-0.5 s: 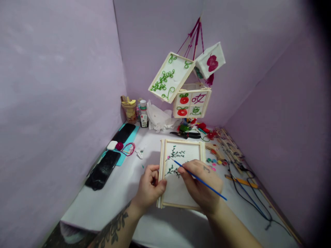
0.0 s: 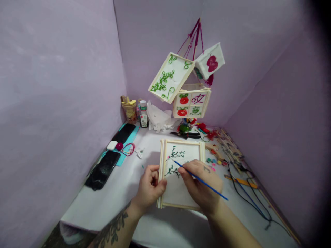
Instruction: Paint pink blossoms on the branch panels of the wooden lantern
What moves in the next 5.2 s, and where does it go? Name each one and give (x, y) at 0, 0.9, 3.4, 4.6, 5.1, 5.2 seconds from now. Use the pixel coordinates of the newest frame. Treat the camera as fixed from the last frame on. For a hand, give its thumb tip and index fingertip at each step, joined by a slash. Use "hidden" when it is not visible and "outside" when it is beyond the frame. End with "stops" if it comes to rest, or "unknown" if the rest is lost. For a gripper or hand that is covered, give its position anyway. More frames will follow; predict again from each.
wooden lantern with painted branches: (181, 174) (182, 174) (168, 158) (166, 150) stops
blue paintbrush: (199, 179) (223, 197) (196, 172) (272, 176) (243, 166) (244, 165)
left hand: (166, 180)/(160, 171) (164, 176)/(159, 167) (157, 163)/(148, 137) (158, 157)/(154, 138) (161, 160)/(156, 141) (161, 160)/(157, 141)
right hand: (182, 167)/(181, 172) (212, 191)/(216, 175) (185, 172)/(198, 159) (263, 168)/(254, 161) (231, 159)/(228, 158) (229, 160)/(226, 159)

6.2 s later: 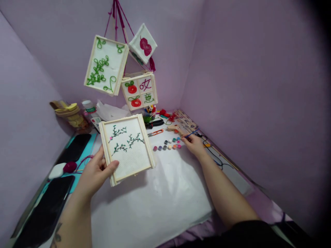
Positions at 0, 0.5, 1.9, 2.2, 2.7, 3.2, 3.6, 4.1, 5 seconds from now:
wooden lantern with painted branches: (127, 149) (127, 148) (127, 149) (127, 149) (127, 150) (141, 157) (145, 159) (143, 161) (143, 162)
blue paintbrush: (189, 134) (189, 134) (189, 133) (201, 131) (158, 140) (174, 149) (183, 144) (177, 161) (177, 131)
left hand: (120, 162)/(112, 143) (119, 163)/(112, 143) (120, 162)/(112, 143) (119, 161)/(112, 143) (117, 163)/(109, 142) (132, 174)/(115, 145) (140, 176)/(118, 148) (135, 169)/(112, 147) (116, 131)/(124, 134)
right hand: (182, 138)/(181, 138) (181, 138)/(182, 138) (183, 136)/(184, 138) (195, 129)/(195, 133) (153, 143)/(154, 144) (168, 152)/(168, 152) (163, 143)/(160, 141) (151, 155)/(148, 153) (148, 139)/(147, 138)

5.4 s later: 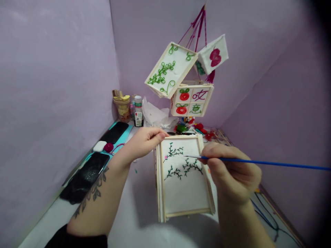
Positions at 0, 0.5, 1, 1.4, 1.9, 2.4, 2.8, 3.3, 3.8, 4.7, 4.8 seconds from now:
wooden lantern with painted branches: (184, 177) (183, 180) (182, 179) (183, 179) (182, 179) (179, 179) (168, 196) (167, 200) stops
blue paintbrush: (258, 163) (246, 174) (236, 169) (233, 166) (233, 165) (244, 170) (237, 196) (246, 208) (241, 207) (238, 204) (238, 204)
left hand: (168, 134)/(170, 141) (170, 138)/(172, 143) (171, 138)/(174, 143) (171, 138)/(173, 143) (171, 137)/(174, 142) (168, 135)/(169, 141) (166, 141)/(169, 147) (175, 142)/(178, 150) stops
right hand: (206, 158)/(203, 159) (194, 162)/(191, 164) (192, 159)/(188, 160) (191, 158)/(188, 159) (191, 157)/(187, 157) (200, 162)/(195, 164) (200, 183)/(193, 180) (198, 184)/(191, 186) (193, 179)/(184, 182) (189, 176)/(182, 181) (189, 177)/(182, 181)

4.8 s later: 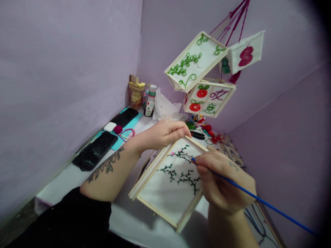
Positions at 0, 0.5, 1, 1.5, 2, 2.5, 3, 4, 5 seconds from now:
blue paintbrush: (247, 192) (248, 193) (254, 188) (254, 181) (253, 181) (255, 179) (259, 178) (257, 183) (257, 180)
right hand: (199, 165)/(195, 165) (198, 165)/(194, 166) (205, 166)/(201, 166) (204, 163)/(200, 162) (201, 162)/(198, 161) (202, 161)/(198, 161) (207, 161)/(203, 161) (203, 163)/(200, 163) (202, 161)/(199, 161)

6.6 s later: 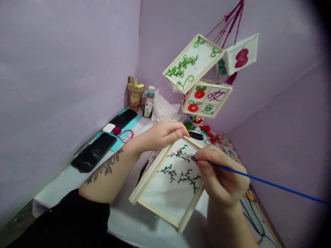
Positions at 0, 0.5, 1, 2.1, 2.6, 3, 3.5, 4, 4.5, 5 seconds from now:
wooden lantern with painted branches: (171, 182) (171, 182) (174, 178) (176, 173) (176, 174) (179, 174) (175, 178) stops
blue paintbrush: (252, 177) (254, 178) hidden (234, 168) (237, 169) outside (260, 190) (244, 185) (244, 182) (245, 181)
left hand: (188, 132)/(188, 140) (188, 132)/(188, 140) (187, 129)/(185, 138) (185, 124)/(180, 129) (186, 124)/(180, 131) (188, 127)/(185, 135) (189, 130)/(188, 139) stops

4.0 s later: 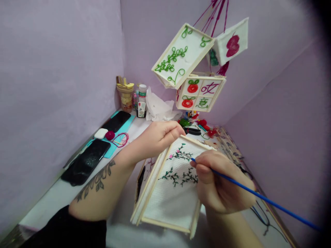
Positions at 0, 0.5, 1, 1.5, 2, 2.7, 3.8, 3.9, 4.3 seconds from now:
blue paintbrush: (249, 191) (249, 186) (250, 185) (252, 184) (253, 184) (253, 184) (254, 184) (255, 184) (258, 187)

